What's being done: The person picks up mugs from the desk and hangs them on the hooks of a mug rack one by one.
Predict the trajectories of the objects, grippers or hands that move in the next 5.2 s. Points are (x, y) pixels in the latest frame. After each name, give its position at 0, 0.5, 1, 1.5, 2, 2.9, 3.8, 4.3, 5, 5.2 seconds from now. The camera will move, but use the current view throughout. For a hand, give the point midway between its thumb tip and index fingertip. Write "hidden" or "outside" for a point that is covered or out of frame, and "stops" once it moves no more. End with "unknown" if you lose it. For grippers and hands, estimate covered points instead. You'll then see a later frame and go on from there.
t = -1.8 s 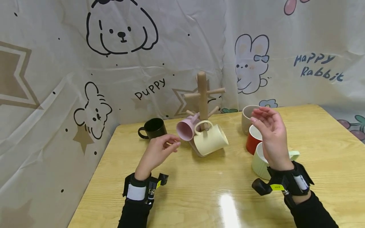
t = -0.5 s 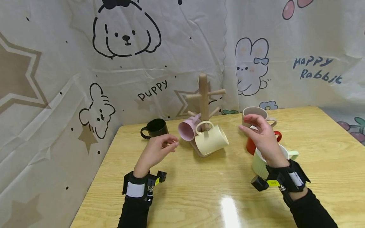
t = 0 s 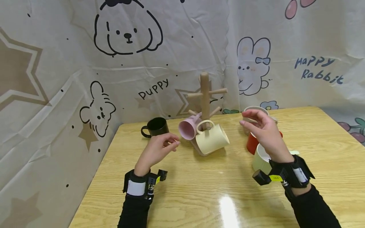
right hand: (235, 116) (207, 79) (196, 82) (197, 84) (197, 85) (197, 85) (195, 81) (195, 81) (219, 76) (233, 85)

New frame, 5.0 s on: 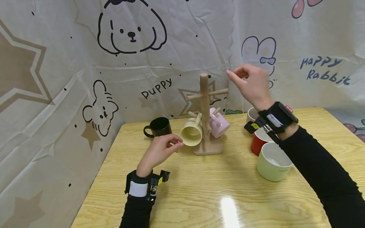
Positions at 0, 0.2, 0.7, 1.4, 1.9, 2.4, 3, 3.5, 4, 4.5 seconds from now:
left hand: (179, 143) (179, 142) (174, 140) (169, 140) (170, 139) (169, 139) (149, 135) (143, 131) (141, 127) (146, 131)
right hand: (225, 75) (238, 85) (243, 112) (239, 122) (239, 123) (239, 125) (238, 125) (239, 126) (238, 128) (236, 129)

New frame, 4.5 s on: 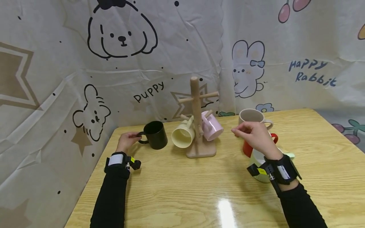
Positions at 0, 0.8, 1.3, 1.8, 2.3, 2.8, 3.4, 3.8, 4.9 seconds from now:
black mug: (155, 135) (148, 139) (161, 143) (185, 145) (207, 144) (211, 148) (211, 148) (210, 149) (214, 145)
left hand: (138, 135) (130, 138) (140, 137) (159, 137) (178, 136) (185, 142) (187, 140) (187, 141) (165, 132)
right hand: (227, 131) (228, 132) (227, 132) (226, 132) (227, 132) (225, 132) (208, 137) (203, 141) (212, 140)

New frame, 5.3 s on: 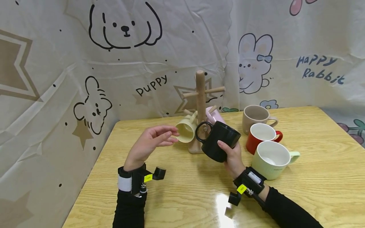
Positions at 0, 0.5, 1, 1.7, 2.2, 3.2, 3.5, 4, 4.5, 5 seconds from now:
black mug: (220, 141) (218, 141) (213, 139) (209, 139) stops
left hand: (171, 131) (173, 132) (173, 132) (173, 132) (174, 132) (175, 133) (173, 132) (160, 130) (156, 131) (157, 139)
right hand: (216, 136) (214, 135) (210, 137) (208, 140) (209, 140) (223, 135) (227, 127) (242, 114) (262, 106) (254, 120)

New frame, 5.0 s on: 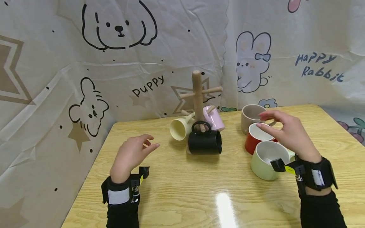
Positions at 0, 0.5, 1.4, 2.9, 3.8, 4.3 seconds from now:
pale green ribbed mug: (270, 160) (270, 160) (270, 160) (231, 147) (189, 147) (190, 149)
right hand: (252, 121) (268, 129) (279, 150) (249, 137) (208, 138) (209, 141)

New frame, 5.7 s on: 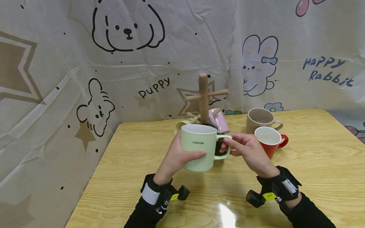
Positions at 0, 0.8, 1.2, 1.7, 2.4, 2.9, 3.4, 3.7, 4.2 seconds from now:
pale green ribbed mug: (198, 148) (177, 125) (174, 115) (184, 115) (187, 116) (187, 115) stops
left hand: (196, 138) (171, 120) (166, 108) (177, 110) (180, 112) (178, 112) (177, 111) (176, 111) (151, 109)
right hand: (217, 140) (244, 121) (263, 121) (266, 121) (260, 123) (257, 123) (256, 122) (257, 122) (264, 120)

